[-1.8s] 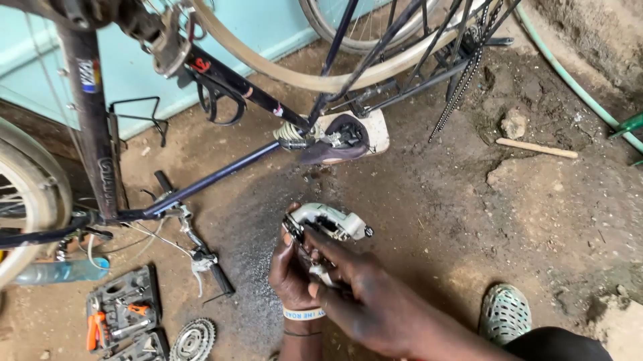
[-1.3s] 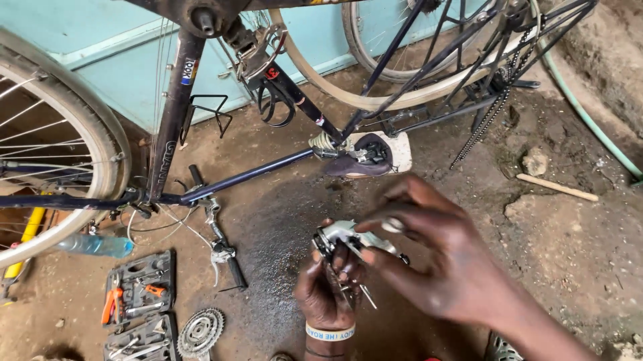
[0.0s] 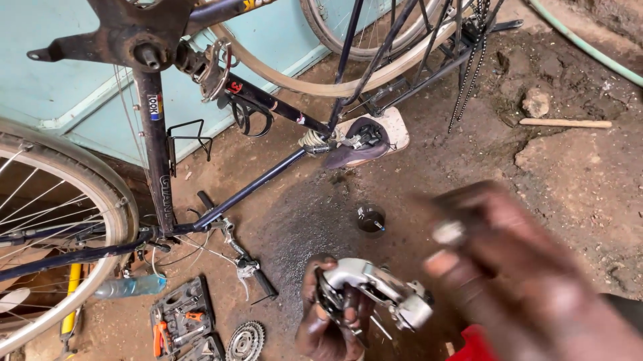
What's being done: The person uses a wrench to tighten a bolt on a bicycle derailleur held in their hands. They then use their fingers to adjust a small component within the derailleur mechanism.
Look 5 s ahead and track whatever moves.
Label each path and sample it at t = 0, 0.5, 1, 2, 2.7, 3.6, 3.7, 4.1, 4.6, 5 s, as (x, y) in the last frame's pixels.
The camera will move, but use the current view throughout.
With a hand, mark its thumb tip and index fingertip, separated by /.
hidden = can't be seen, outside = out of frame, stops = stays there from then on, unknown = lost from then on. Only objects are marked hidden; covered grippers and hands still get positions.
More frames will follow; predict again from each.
silver rear derailleur: (364, 288) (340, 273) (344, 275) (340, 299) (345, 302) (340, 297) (340, 297) (352, 289) (350, 293) (356, 296)
silver double-ended ring wrench: (448, 234) (408, 258) (414, 266) (443, 263) (453, 342) outside outside (374, 331) (373, 346) outside
left hand: (325, 308)/(333, 270) (303, 298)/(305, 257) (310, 302)/(310, 264) (301, 331)/(303, 287) (308, 332)/(311, 287) (315, 328)/(312, 283) (309, 327)/(311, 282) (317, 314)/(319, 274) (317, 317)/(316, 277) (327, 319)/(334, 276)
right hand: (431, 269)/(415, 205) (424, 279)/(394, 249) (414, 281)/(402, 261) (434, 265)/(424, 234) (433, 321)/(448, 303) outside outside outside/(381, 359) outside outside

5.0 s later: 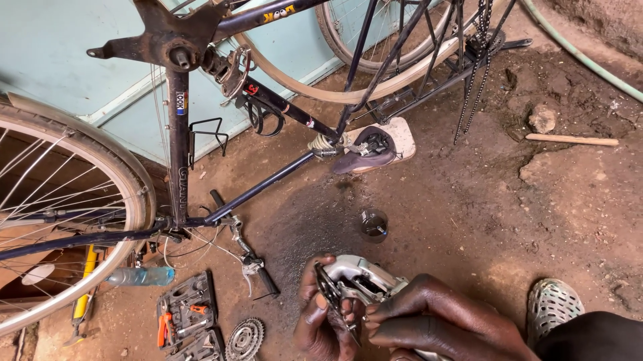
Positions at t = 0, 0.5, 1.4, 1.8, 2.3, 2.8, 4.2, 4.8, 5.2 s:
silver rear derailleur: (352, 279) (374, 287) (378, 282) (380, 281) (401, 289) (425, 300) (390, 274) stops
silver double-ended ring wrench: (397, 336) (433, 311) (423, 302) (426, 309) (433, 261) (434, 234) (424, 255) (420, 254) (432, 268)
left hand: (323, 296)/(333, 261) (356, 296)/(374, 268) (362, 283)/(379, 257) (360, 277)/(377, 255) (370, 274)/(378, 257) (407, 290)/(409, 268) (384, 262)/(388, 252) (387, 264)/(387, 252) (382, 263)/(381, 253)
right hand: (386, 356)/(362, 342) (428, 332)/(410, 325) (430, 324)/(395, 311) (427, 335)/(408, 322) (450, 262)/(423, 274) (433, 208)/(427, 224) (407, 270)/(414, 246) (395, 265)/(396, 265) (395, 269)/(399, 262)

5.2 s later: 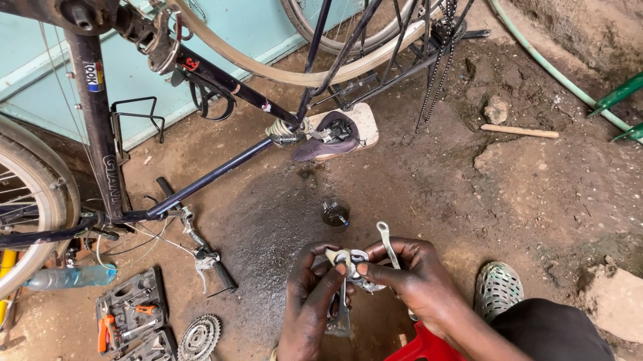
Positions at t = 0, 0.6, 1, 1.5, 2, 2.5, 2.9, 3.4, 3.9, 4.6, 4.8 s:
silver rear derailleur: (351, 273) (349, 266) (349, 271) (353, 273) (352, 273) (353, 267) (346, 262) (338, 265) (332, 268) stops
silver double-ended ring wrench: (396, 267) (391, 269) (391, 272) (388, 280) (388, 279) (390, 278) (385, 276) (380, 272) (376, 266) (374, 256) (373, 255)
left hand: (344, 265)/(344, 253) (336, 260)/(330, 252) (340, 263)/(342, 254) (343, 260)/(336, 260) (342, 258)/(330, 254) (350, 263)/(346, 251) (348, 262)/(341, 249) (341, 273)/(320, 266) (336, 273)/(324, 266) (336, 274)/(318, 264) (336, 273)/(318, 261)
right hand: (358, 269)/(362, 261) (355, 258)/(360, 252) (363, 266)/(365, 262) (369, 268)/(367, 263) (368, 265)/(365, 260) (370, 259)/(366, 254) (358, 246)/(360, 258) (345, 259)/(347, 260) (338, 261)/(339, 260) (347, 269)/(339, 251) (344, 261)/(339, 249)

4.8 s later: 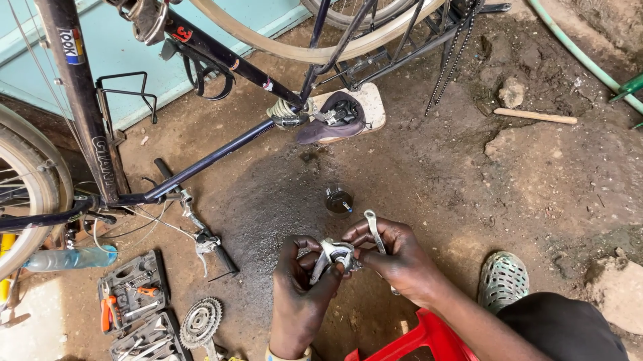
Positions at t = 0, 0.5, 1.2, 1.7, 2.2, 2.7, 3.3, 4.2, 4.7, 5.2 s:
silver rear derailleur: (337, 260) (333, 258) (333, 256) (331, 256) (331, 251) (328, 252) (316, 276) (331, 268) (346, 262) (355, 255)
silver double-ended ring wrench: (381, 248) (375, 239) (375, 239) (368, 241) (377, 233) (399, 200) (462, 278) (416, 268) (411, 253) (400, 234)
left hand: (341, 267)/(322, 254) (341, 264)/(322, 257) (341, 265)/(320, 250) (337, 265)/(315, 249) (342, 259)/(326, 233) (321, 265)/(306, 235) (291, 313)/(278, 271) (317, 288)/(308, 253) (333, 271)/(329, 249) (343, 257)/(334, 237)
right hand: (350, 253)/(345, 241) (341, 249)/(339, 238) (341, 250)/(339, 241) (344, 251)/(335, 235) (343, 246)/(342, 231) (387, 204)/(381, 205) (459, 281)/(418, 270) (419, 274)/(385, 270) (413, 260)/(389, 258) (414, 229)/(391, 245)

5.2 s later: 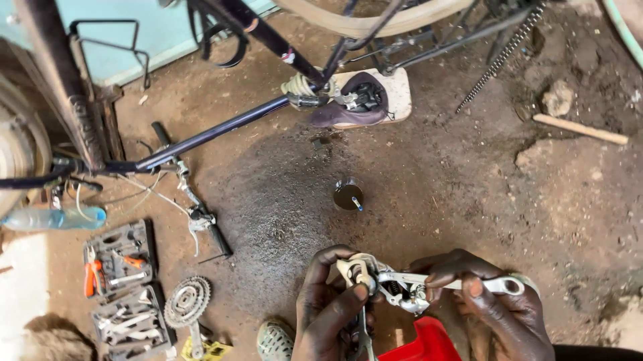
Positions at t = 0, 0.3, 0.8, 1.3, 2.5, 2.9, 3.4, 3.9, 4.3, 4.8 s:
silver rear derailleur: (377, 286) (377, 284) (375, 291) (371, 290) (370, 293) (370, 295) (369, 296) (370, 293) (361, 293) (365, 290)
silver double-ended ring wrench: (449, 283) (442, 279) (436, 277) (436, 272) (446, 266) (440, 267) (447, 265) (447, 262) (439, 262) (427, 263)
left hand: (363, 289)/(352, 257) (368, 288)/(364, 254) (371, 287)/(361, 256) (362, 284)/(359, 259) (369, 299)/(361, 264) (371, 300)/(365, 266) (362, 296)/(358, 265) (361, 290)/(359, 260) (371, 307)/(348, 263) (366, 301)/(351, 262)
right hand: (472, 283)/(433, 293) (468, 272)/(431, 280) (464, 274)/(431, 279) (463, 260)/(436, 275) (475, 256)/(443, 266) (465, 254)/(435, 269) (473, 250)/(441, 262) (473, 251)/(446, 261) (466, 251)/(439, 257) (454, 251)/(427, 262)

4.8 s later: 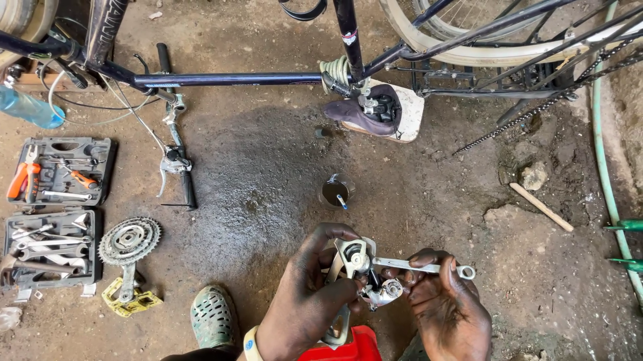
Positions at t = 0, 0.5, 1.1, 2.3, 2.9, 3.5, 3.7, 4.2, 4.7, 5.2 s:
silver double-ended ring wrench: (422, 267) (424, 263) (422, 264) (412, 266) (412, 263) (410, 267) (413, 266) (441, 258) (408, 260) (409, 261)
left hand: (359, 283)/(357, 243) (360, 271)/(365, 238) (356, 266)/(350, 243) (355, 253)/(341, 244) (328, 242)/(329, 247) (344, 254)/(323, 252) (350, 256)/(344, 245) (357, 263)/(351, 249) (373, 263)/(366, 250) (368, 264)/(367, 247)
right hand: (451, 263)/(422, 266) (452, 258)/(418, 263) (449, 259)/(420, 263) (437, 261)/(405, 264) (437, 258)/(407, 263) (435, 264)/(399, 268) (437, 260)/(404, 264) (479, 253)/(438, 255) (378, 261)/(371, 266) (382, 260)/(373, 257)

